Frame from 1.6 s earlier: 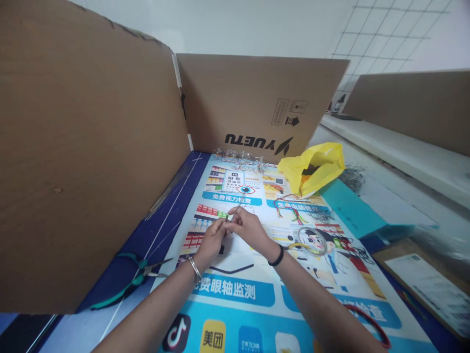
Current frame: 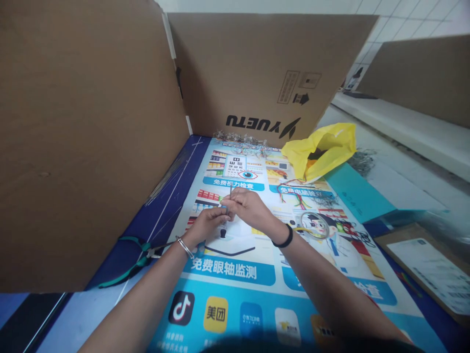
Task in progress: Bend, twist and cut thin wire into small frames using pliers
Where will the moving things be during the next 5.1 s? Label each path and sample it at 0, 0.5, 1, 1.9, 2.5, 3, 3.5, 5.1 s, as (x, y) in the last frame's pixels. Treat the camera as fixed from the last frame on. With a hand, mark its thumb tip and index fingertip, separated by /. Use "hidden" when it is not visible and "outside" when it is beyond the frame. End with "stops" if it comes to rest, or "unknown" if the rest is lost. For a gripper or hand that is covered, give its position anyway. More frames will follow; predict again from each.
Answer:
thin silver wire bundle: (228, 203) (226, 209) (235, 210) (235, 242) (220, 250) (219, 251) (219, 255) (215, 252)
red-handled scissors: (372, 312) (372, 312) (372, 312) (333, 303) (230, 259) (219, 247) (222, 249) (220, 234)
left hand: (229, 218)/(233, 218) (229, 219)/(233, 223) (233, 220)/(235, 225) (234, 260)/(234, 265) (219, 265)/(225, 262) (218, 265)/(226, 258) (219, 270)/(224, 267) (218, 259)/(220, 263)
right hand: (222, 201)/(229, 216) (226, 207)/(224, 208) (361, 271)/(348, 263) (331, 305)/(312, 282) (236, 276)/(239, 267) (229, 268)/(235, 265) (231, 274)/(239, 276) (232, 264)/(232, 267)

